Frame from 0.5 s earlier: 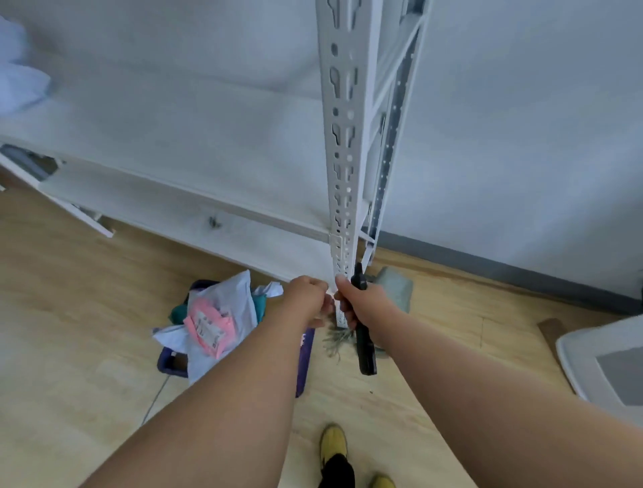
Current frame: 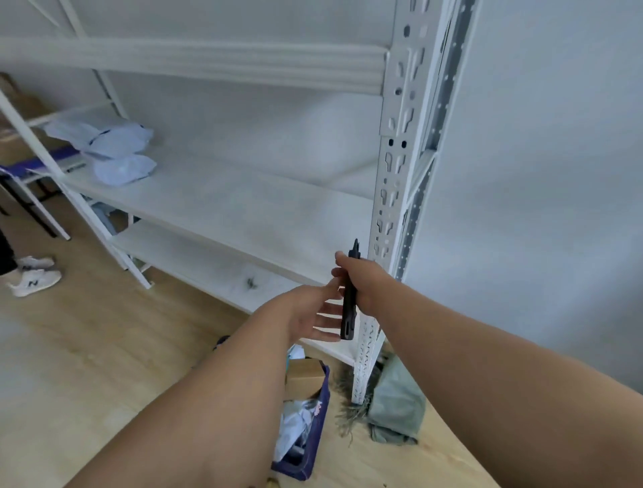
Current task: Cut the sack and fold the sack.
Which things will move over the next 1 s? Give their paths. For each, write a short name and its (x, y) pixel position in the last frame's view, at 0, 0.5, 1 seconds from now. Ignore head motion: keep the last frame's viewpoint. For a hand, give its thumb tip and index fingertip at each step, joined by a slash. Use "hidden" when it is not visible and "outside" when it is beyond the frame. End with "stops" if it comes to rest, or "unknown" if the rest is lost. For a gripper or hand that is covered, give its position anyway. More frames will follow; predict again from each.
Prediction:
black utility knife: (351, 290) (307, 259) (334, 272)
left hand: (346, 280)/(351, 304) (298, 274)/(310, 269) (313, 286)/(329, 277)
right hand: (335, 257)/(335, 267) (294, 263)/(296, 273) (323, 276)/(327, 281)

